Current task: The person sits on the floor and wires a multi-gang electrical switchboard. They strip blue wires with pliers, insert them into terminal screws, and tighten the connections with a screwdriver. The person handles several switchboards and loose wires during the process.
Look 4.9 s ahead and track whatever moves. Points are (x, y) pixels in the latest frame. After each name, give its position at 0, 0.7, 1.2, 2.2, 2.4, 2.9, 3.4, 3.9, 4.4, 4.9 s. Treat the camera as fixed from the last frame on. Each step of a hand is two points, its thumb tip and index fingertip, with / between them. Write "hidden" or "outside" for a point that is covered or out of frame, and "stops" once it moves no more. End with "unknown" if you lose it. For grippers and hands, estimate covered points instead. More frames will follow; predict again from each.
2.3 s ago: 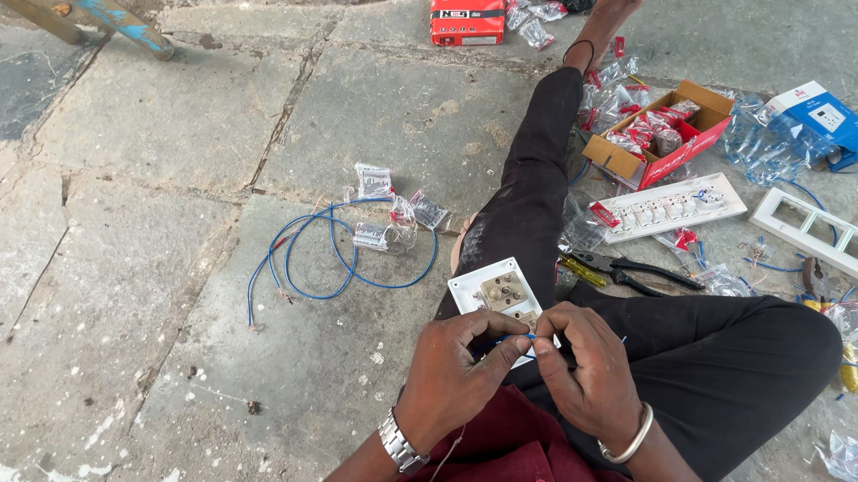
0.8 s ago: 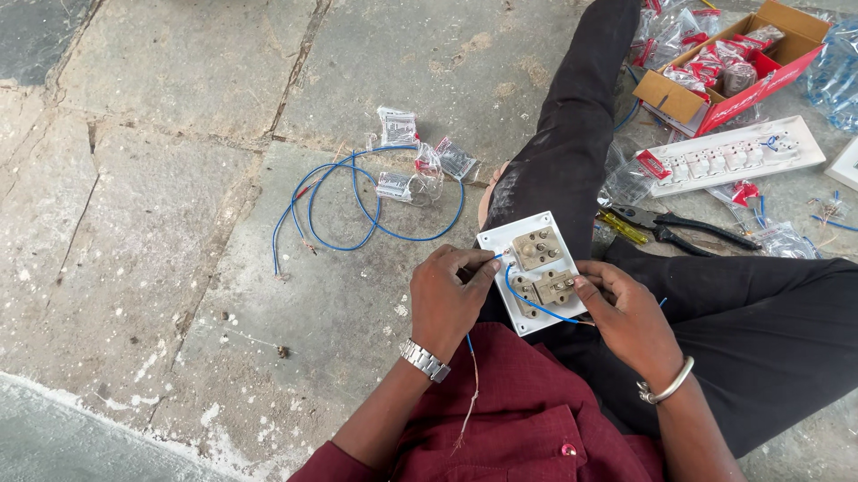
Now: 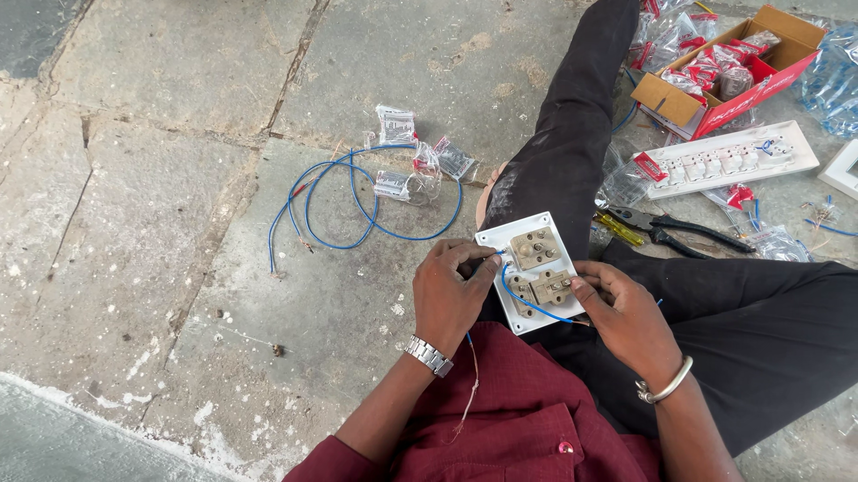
short blue wire: (472, 285) (481, 269) (494, 259) (517, 258) (516, 258) (519, 256) (520, 257) hidden hidden hidden
yellow screwdriver: (618, 228) (618, 228) (622, 211) (584, 268) (583, 268) (585, 267) (583, 269) (583, 275) (573, 273) (572, 277)
left hand: (494, 262)/(489, 253) (499, 258)/(494, 249) (502, 260)/(497, 249) (512, 268)/(510, 254) (513, 268)/(509, 255) (514, 270)/(511, 256) (516, 269)/(512, 256) (521, 284)/(519, 257) stops
right hand: (574, 282)/(572, 269) (628, 229)/(636, 215) (643, 213)/(646, 217) (596, 281)/(598, 255) (594, 282)/(597, 257) (595, 283)/(601, 259) (594, 285)/(601, 259) (584, 293)/(614, 283) (586, 296)/(619, 274) (581, 301)/(601, 264)

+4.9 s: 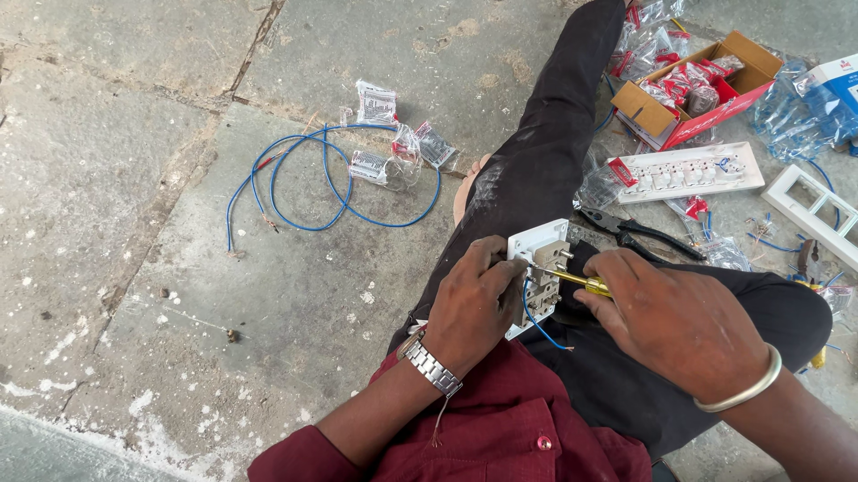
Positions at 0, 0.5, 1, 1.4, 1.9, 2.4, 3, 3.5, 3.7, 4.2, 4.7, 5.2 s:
white socket switchboard plate: (539, 277) (538, 278) (538, 276) (538, 278) (538, 276) (538, 277) (533, 278) (539, 285) (547, 284) (559, 281) stops
short blue wire: hidden hidden hidden hidden hidden hidden hidden (515, 276) (522, 283) (532, 295) stops
yellow screwdriver: (595, 285) (595, 285) (595, 285) (596, 291) (593, 284) (577, 280) (586, 275) (582, 278) (587, 289) (586, 305) (568, 302) (583, 317)
left hand: (518, 287)/(519, 261) (518, 285)/(519, 263) (519, 285)/(519, 263) (518, 288)/(518, 264) (518, 285)/(519, 263) (519, 286)/(519, 263) (514, 284)/(514, 257) (542, 284)/(514, 241) (549, 283)/(529, 240) (560, 298)/(552, 245) (555, 301)/(548, 248) (552, 299)/(547, 245)
right hand: (578, 305)/(600, 270) (579, 302)/(600, 275) (581, 302)/(604, 280) (578, 308)/(605, 276) (585, 302)/(612, 282) (582, 296)/(609, 283) (583, 297)/(602, 275) (584, 298)/(581, 267) (596, 316)/(592, 279) (606, 341)/(600, 307) (598, 348)/(572, 300) (589, 318)/(573, 303)

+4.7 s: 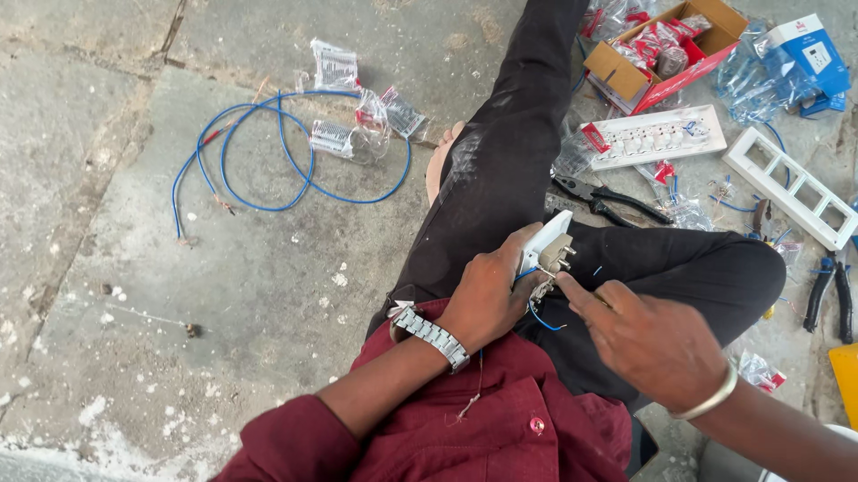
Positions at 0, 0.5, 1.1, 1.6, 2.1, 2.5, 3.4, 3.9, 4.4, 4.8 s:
white socket switchboard plate: (547, 254) (543, 255) (533, 257) (533, 260) (525, 265) (536, 272) (535, 279) (538, 279) (541, 289) (552, 291)
short blue wire: (524, 274) (522, 275) (495, 260) (489, 266) (495, 305) (553, 224) (536, 224) (537, 227) (546, 228) (559, 232)
yellow screwdriver: (556, 277) (570, 292) (591, 242) (601, 242) (605, 241) (604, 243) (617, 193) stops
black-handled pliers: (606, 199) (606, 199) (606, 199) (606, 199) (606, 199) (606, 199) (606, 199) (612, 195) (735, 228) (600, 339)
left hand: (543, 276)/(535, 223) (540, 275)/(533, 220) (508, 263)/(505, 241) (500, 259)/(496, 248) (485, 298)/(508, 289) (529, 228)/(532, 220) (519, 227)/(518, 218) (524, 227)/(517, 222) (531, 234)/(527, 228) (545, 244)/(544, 231)
right hand: (587, 321)/(560, 275) (577, 292)/(559, 277) (556, 254)/(569, 254) (549, 257)/(567, 257) (548, 259)/(562, 255) (548, 264)/(568, 260) (643, 203)/(659, 177) (629, 225)/(641, 184) (720, 264)/(691, 246) (618, 392)/(592, 355)

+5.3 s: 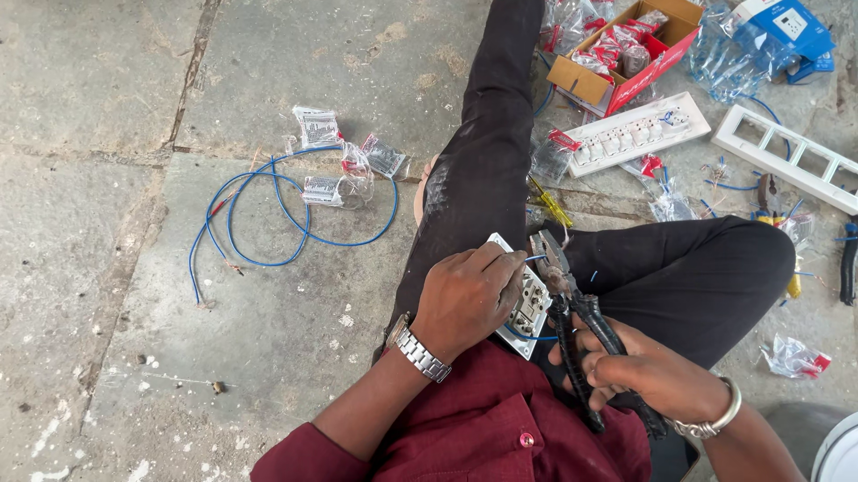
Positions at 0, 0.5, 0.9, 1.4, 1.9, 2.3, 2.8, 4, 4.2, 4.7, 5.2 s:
white socket switchboard plate: (521, 303) (525, 302) (529, 301) (532, 300) (538, 300) (540, 296) (543, 297) (534, 307) (535, 307) (535, 307) (528, 298)
short blue wire: (531, 258) (531, 256) (532, 255) (529, 241) (527, 251) (530, 258) hidden hidden hidden hidden (506, 247)
black-handled pliers: (578, 317) (582, 307) (596, 285) (587, 301) (575, 284) (577, 277) (563, 260) (553, 262) (549, 263) (547, 258) (544, 245)
left hand: (520, 274)/(521, 256) (522, 270)/(521, 256) (517, 260)/(513, 258) (519, 253)/(518, 250) (528, 255)/(529, 251) (577, 315)/(530, 271) (577, 290)/(525, 286) (515, 245)/(517, 250) (517, 247)/(513, 251) (522, 247)/(516, 256) (554, 272)/(494, 275)
right hand: (591, 372)/(587, 351) (589, 367)/(568, 335) (594, 341)/(575, 297) (581, 368)/(570, 320) (574, 350)/(581, 281) (593, 331)/(594, 282) (571, 287)/(571, 258) (575, 303)/(563, 266) (577, 303)/(565, 265) (573, 295)/(570, 266) (560, 267)/(553, 243)

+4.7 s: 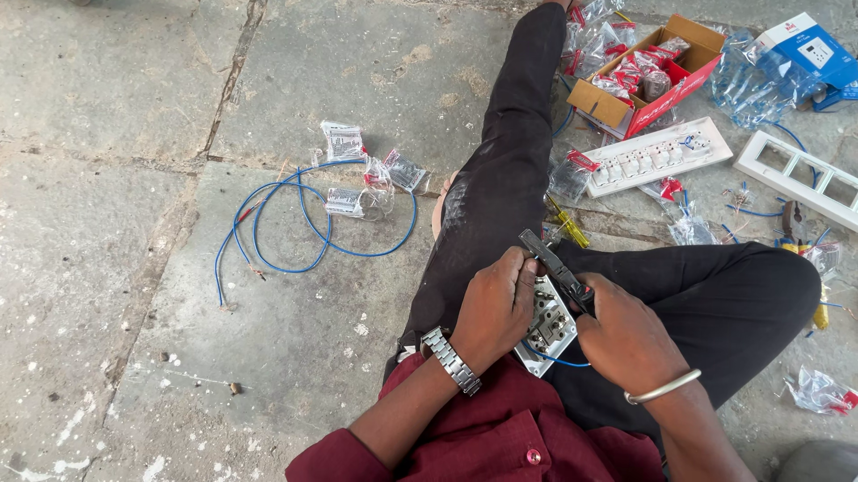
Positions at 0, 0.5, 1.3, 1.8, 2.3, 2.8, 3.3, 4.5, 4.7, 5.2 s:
white socket switchboard plate: (547, 321) (540, 312) (542, 315) (540, 320) (540, 322) (535, 324) (540, 322) (518, 275) stops
short blue wire: hidden (522, 261) (522, 252) (512, 254) (515, 265) (512, 268) (514, 263) (599, 249) stops
black-handled pliers: (560, 273) (552, 261) (624, 191) (545, 264) (546, 267) (541, 264) (611, 189) (618, 203) stops
left hand: (535, 262)/(529, 270) (566, 288)/(507, 289) (507, 259)/(519, 270) (513, 257)/(512, 261) (530, 271)/(519, 263) (566, 292)/(504, 298) (534, 279)/(510, 272) (468, 274)/(459, 235) (481, 295)/(449, 247) (504, 292)/(489, 252)
right hand: (584, 311)/(582, 282) (572, 283)/(565, 259) (631, 228)/(630, 208) (572, 308)/(568, 278) (571, 302)/(569, 286) (564, 290)/(562, 273) (631, 217)/(637, 204) (539, 300)/(525, 298) (528, 305)/(516, 308) (572, 239)/(584, 222)

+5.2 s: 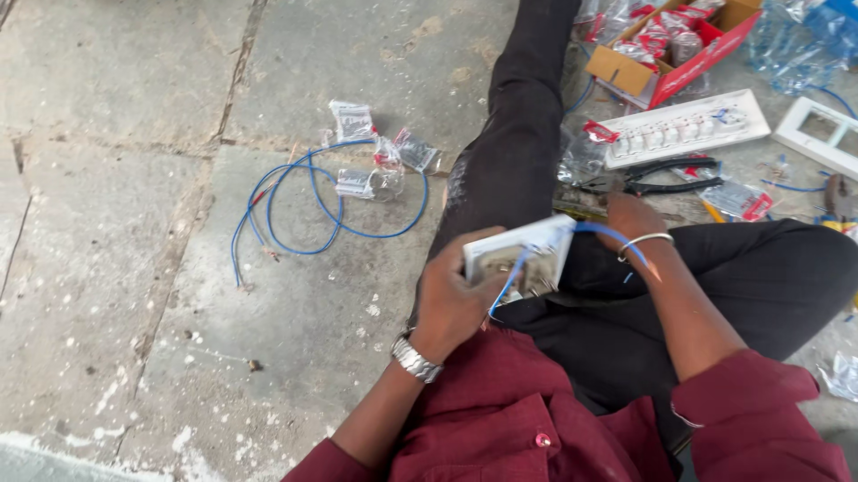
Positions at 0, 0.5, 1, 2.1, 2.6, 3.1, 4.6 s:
yellow screwdriver: (585, 212) (717, 193) (586, 320) (575, 324) (570, 323) (572, 325) (541, 346)
left hand: (510, 279)/(496, 238) (520, 282)/(510, 238) (524, 283)/(506, 236) (525, 281)/(504, 236) (523, 281)/(502, 236) (523, 283)/(501, 241) (517, 297)/(487, 270)
right hand: (591, 221)/(603, 202) (731, 205)/(728, 193) (573, 320)/(582, 296) (572, 317)/(578, 299) (570, 320)/(581, 301) (570, 326)/(590, 305) (563, 356)/(553, 355)

